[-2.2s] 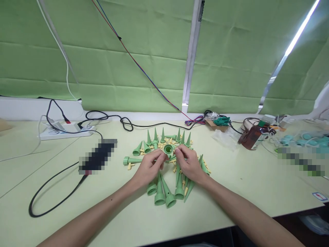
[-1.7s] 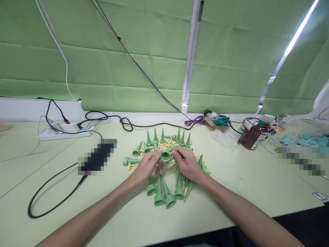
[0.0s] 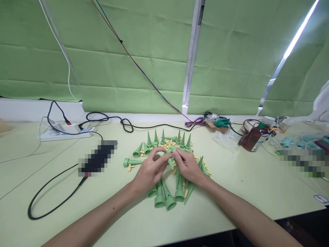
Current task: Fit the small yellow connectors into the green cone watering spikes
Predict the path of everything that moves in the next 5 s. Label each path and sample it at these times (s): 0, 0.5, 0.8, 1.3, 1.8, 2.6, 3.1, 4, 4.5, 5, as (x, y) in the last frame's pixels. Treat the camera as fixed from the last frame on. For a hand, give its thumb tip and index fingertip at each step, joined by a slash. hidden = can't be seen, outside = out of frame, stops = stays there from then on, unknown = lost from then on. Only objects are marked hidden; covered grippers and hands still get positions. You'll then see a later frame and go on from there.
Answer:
green cone watering spike: (170, 160) (170, 158) (169, 161) (167, 156) (168, 160) (166, 159) (166, 152) (166, 156) (167, 156) (166, 160)
left hand: (164, 162)/(174, 156) (165, 154)/(163, 168) (168, 156)/(161, 167) (169, 162)/(168, 155) (161, 163)/(171, 156) (163, 152)/(160, 171) (168, 159)/(165, 162) (165, 161)/(169, 154) (163, 156)/(163, 163) (165, 154)/(159, 169)

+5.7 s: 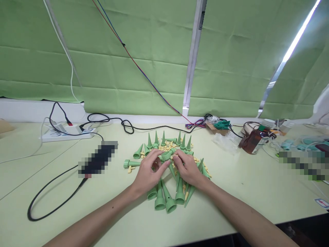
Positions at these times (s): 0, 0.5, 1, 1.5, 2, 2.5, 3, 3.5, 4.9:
left hand: (169, 162)/(167, 155) (167, 164)/(168, 155) (165, 163)/(170, 156) (168, 160)/(164, 165) (163, 153)/(167, 173) (165, 157)/(164, 171) (171, 167)/(170, 161) (165, 165)/(172, 159) (165, 154)/(170, 171)

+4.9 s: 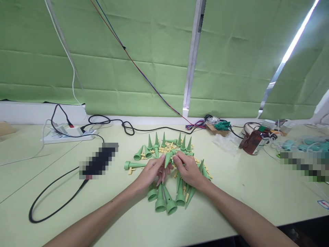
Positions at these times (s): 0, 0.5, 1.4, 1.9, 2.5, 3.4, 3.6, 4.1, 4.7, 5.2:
left hand: (165, 155)/(170, 172) (167, 157)/(168, 170) (172, 166)/(166, 168) (172, 166)/(165, 167) (172, 167)/(165, 167) (169, 166)/(163, 168) (169, 165)/(164, 167) (167, 165)/(172, 162) (162, 167)/(166, 153) (163, 153)/(161, 170)

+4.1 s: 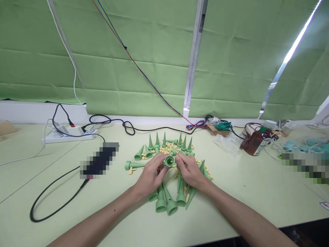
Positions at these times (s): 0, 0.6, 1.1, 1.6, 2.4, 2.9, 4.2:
left hand: (168, 165)/(172, 162) (162, 167)/(167, 153) (164, 153)/(162, 170) (168, 159)/(162, 171) (169, 163)/(167, 165) (168, 164)/(169, 156) (170, 159)/(164, 166)

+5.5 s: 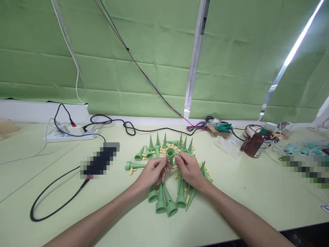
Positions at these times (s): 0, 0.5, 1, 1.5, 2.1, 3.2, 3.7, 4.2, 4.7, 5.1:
green cone watering spike: (171, 154) (167, 160) (168, 162) (171, 159) (171, 160) (171, 163) stops
left hand: (169, 157)/(170, 171) (165, 154)/(170, 174) (165, 155)/(170, 171) (173, 165)/(172, 158) (170, 167)/(172, 159) (171, 160)/(169, 175) (176, 171)/(169, 169) (170, 168)/(172, 167) (168, 157)/(166, 172) (170, 160)/(168, 171)
right hand: (176, 156)/(179, 166) (174, 160)/(178, 169) (175, 159)/(175, 167) (176, 157)/(182, 166) (176, 157)/(182, 168) (175, 158)/(178, 168) (177, 157)/(181, 168) (176, 157)/(181, 174) (176, 156)/(180, 170) (175, 158)/(180, 169)

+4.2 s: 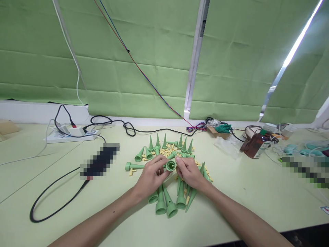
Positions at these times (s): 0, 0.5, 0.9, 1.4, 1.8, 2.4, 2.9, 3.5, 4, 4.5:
green cone watering spike: (171, 165) (170, 164) (171, 165) (168, 160) (170, 165) (172, 167) (172, 160) (167, 144) (167, 155) (167, 156)
left hand: (170, 169)/(173, 168) (168, 158)/(166, 173) (170, 161)/(168, 172) (172, 165)/(170, 168) (169, 169)/(175, 164) (170, 172)/(175, 166) (171, 165)/(174, 162) (169, 148)/(167, 153) (166, 157)/(164, 167) (167, 157)/(164, 168)
right hand: (176, 158)/(181, 175) (176, 157)/(180, 171) (175, 159)/(180, 170) (174, 160)/(182, 169) (174, 157)/(182, 172) (173, 159)/(182, 169) (176, 155)/(180, 166) (171, 143)/(174, 154) (172, 154)/(175, 163) (172, 157)/(174, 166)

